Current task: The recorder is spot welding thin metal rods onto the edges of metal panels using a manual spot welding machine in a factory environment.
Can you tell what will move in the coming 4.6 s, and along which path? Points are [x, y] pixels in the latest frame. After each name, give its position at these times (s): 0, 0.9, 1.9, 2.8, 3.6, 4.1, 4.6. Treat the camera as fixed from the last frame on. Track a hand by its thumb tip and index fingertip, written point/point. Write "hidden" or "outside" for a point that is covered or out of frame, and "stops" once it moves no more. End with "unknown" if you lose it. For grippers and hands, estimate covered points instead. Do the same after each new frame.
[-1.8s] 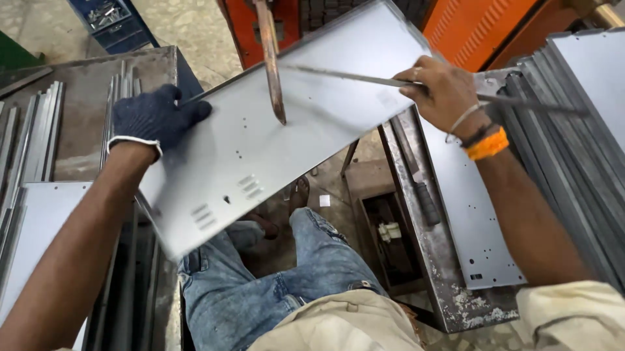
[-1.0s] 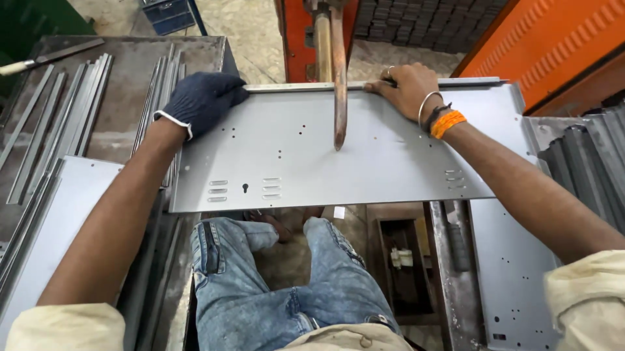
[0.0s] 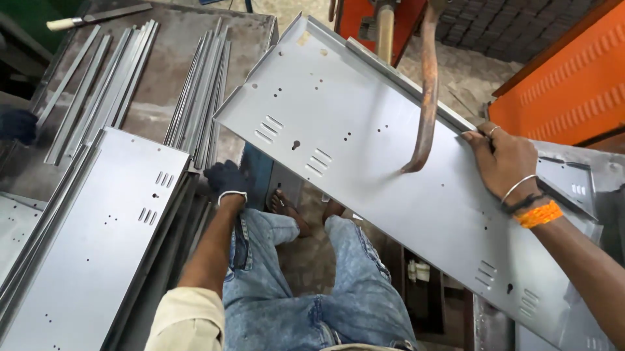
grey vented metal panel: [405, 175] [409, 177] [395, 173] [410, 177] [416, 177] [407, 177] [401, 199]
long metal guide bar: [464, 127] [474, 122] [441, 113] [442, 112] [431, 110] [435, 111] [430, 132]
thin metal strip: hidden hidden [300, 156] [437, 119] [428, 118] [432, 118] [428, 138]
left hand: [249, 173]/[230, 169] [252, 163]/[255, 171] [151, 171]/[159, 156] [301, 94]/[294, 90] [281, 78]/[291, 58] [297, 101]/[297, 92] [289, 120]/[288, 113]
right hand: [467, 134]/[478, 131] [472, 128]/[480, 129] [443, 117]/[449, 112] [446, 116]/[446, 108] [440, 114]/[439, 103] [438, 112]/[435, 101] [448, 134]/[453, 136]

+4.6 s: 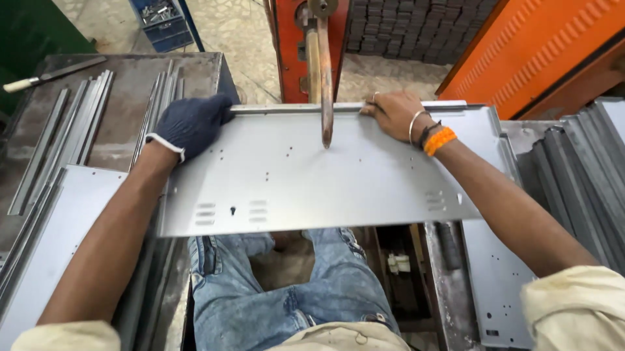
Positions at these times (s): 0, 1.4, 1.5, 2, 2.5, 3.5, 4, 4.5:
grey vented metal panel: [337, 169] [390, 210] [395, 215] [445, 205] [449, 208] [281, 205] [265, 216] [235, 220]
long metal guide bar: [347, 107] [401, 142] [403, 151] [446, 141] [446, 143] [318, 142] [277, 147] [244, 148]
thin metal strip: [347, 112] [400, 148] [403, 155] [445, 147] [446, 147] [317, 147] [276, 151] [244, 153]
left hand: [225, 115]/[224, 110] [275, 147]/[270, 144] [280, 153]/[274, 149] [317, 122]/[313, 98] [297, 120]/[308, 93] [209, 148]/[203, 130] [307, 149]/[299, 148] [285, 148]/[274, 147]
right hand: [363, 107]/[370, 109] [414, 146]/[420, 143] [417, 150]/[419, 143] [443, 145]/[466, 144] [453, 145]/[469, 135] [375, 140]/[388, 144] [356, 143]/[361, 145] [348, 147]/[351, 139]

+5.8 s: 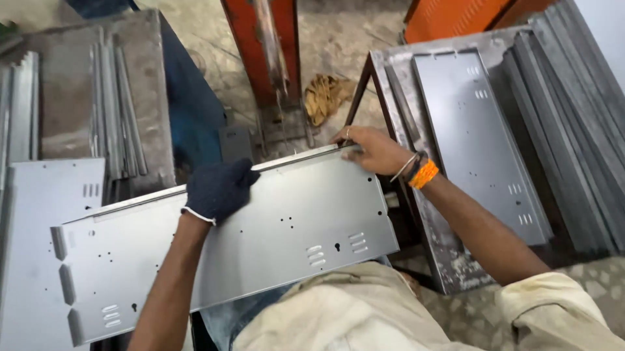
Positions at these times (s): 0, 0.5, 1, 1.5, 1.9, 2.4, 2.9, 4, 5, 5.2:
grey vented metal panel: [229, 244] [264, 259] [251, 262] [220, 268] [94, 314] [4, 342] [57, 234] stops
grey vented metal panel: [605, 44] [605, 44] [605, 44] [605, 44] [605, 44] [605, 44] [605, 44] [524, 135] [374, 106] [331, 103]
long metal guide bar: [210, 184] [248, 198] [250, 202] [397, 184] [276, 182] [237, 206] [381, 187] [463, 126] [422, 78] [374, 69]
thin metal strip: [210, 189] [248, 203] hidden hidden hidden hidden hidden hidden hidden hidden
left hand: [255, 176]/[248, 174] [281, 204]/[275, 191] [283, 204]/[274, 196] [266, 200]/[259, 194] [81, 230]/[87, 223] [66, 210]/[85, 197] [355, 171]/[362, 165] [506, 203]/[489, 186] [311, 194]/[298, 161] [272, 198]/[261, 167]
right hand: [343, 157]/[334, 142] [355, 188]/[357, 166] [295, 212]/[299, 184] [436, 188]/[447, 189] [320, 198]/[324, 195] [281, 215]/[287, 212] [374, 199]/[387, 199] [469, 153]/[473, 152] [392, 121]/[390, 107] [357, 118]/[353, 107]

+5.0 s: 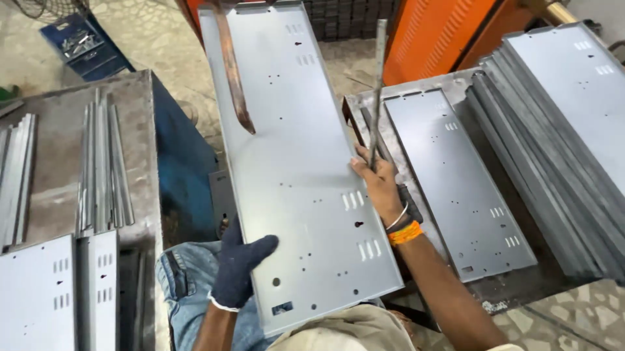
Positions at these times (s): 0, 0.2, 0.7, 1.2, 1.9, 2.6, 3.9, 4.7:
grey vented metal panel: [293, 166] [253, 171] [223, 156] [224, 139] [244, 141] [254, 142] [245, 135] [246, 145]
long metal guide bar: [376, 122] [330, 117] [399, 126] [248, 95] [270, 78] [292, 88] [267, 78] [269, 82]
thin metal strip: hidden hidden hidden hidden hidden hidden [24, 151] [268, 91]
left hand: [275, 240]/[264, 208] [238, 247]/[229, 216] [150, 181]/[122, 151] [163, 160]/[138, 109] [74, 111]/[67, 94] [165, 215]/[145, 217] outside/[7, 264] [155, 113]/[149, 106]
right hand: [353, 162]/[351, 148] [319, 162]/[316, 152] [367, 118]/[362, 112] [247, 96]/[251, 77] [271, 81]/[277, 78] [295, 92]/[302, 87] [273, 78]/[278, 73] [274, 85]/[276, 82]

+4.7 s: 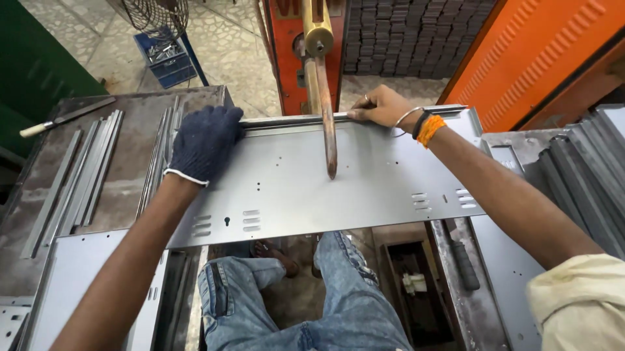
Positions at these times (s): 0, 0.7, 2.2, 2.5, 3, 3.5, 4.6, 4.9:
grey vented metal panel: [327, 178] [325, 167] [326, 168] [321, 171] [335, 213] [352, 231] [404, 228] [447, 225]
long metal guide bar: [350, 115] [339, 111] [331, 111] [329, 111] [342, 145] [361, 164] [404, 161] [442, 159]
thin metal strip: [347, 123] [340, 116] [331, 118] [330, 117] [342, 150] [360, 169] [404, 167] [442, 166]
left hand: [240, 128]/[236, 120] [212, 129]/[213, 124] [210, 127]/[219, 119] [206, 130]/[210, 126] [213, 166]/[217, 156] [226, 184]/[227, 174] [276, 172]/[273, 170] [311, 153]/[306, 125]
right hand: [352, 117]/[353, 114] [351, 113]/[350, 107] [336, 114]/[346, 108] [355, 113]/[363, 109] [373, 145]/[387, 147] [389, 163]/[394, 161] [404, 166]/[419, 154] [440, 162]/[456, 161]

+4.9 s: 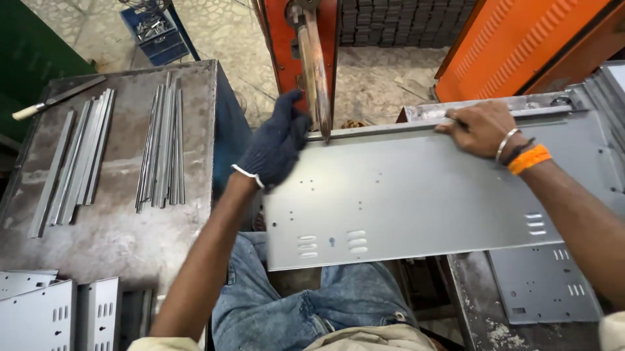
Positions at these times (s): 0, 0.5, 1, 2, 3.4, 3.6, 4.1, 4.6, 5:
grey vented metal panel: [444, 190] [453, 194] [335, 205] [268, 214] [218, 226] [218, 227] [271, 281] [279, 285] [277, 297]
long metal guide bar: [439, 124] [450, 127] [344, 134] [268, 144] [212, 163] [212, 163] [265, 223] [264, 233] [278, 235]
thin metal strip: [439, 131] [450, 133] [344, 140] [268, 150] [212, 167] [212, 168] [264, 228] [264, 238] hidden
left hand: [304, 122]/[298, 93] [278, 109]/[292, 85] [222, 159]/[210, 157] [300, 144]/[288, 144] [248, 160]/[234, 164] [249, 162]/[230, 166] [302, 223]/[284, 225] [310, 239]/[297, 227] [311, 245]/[296, 234]
right hand: [438, 128]/[455, 127] [457, 131]/[469, 129] [356, 138]/[370, 129] [341, 135]/[349, 130] [357, 133]/[338, 120] [358, 133]/[336, 121] [375, 221]/[377, 194] [377, 230]/[384, 205] [351, 241]/[364, 216]

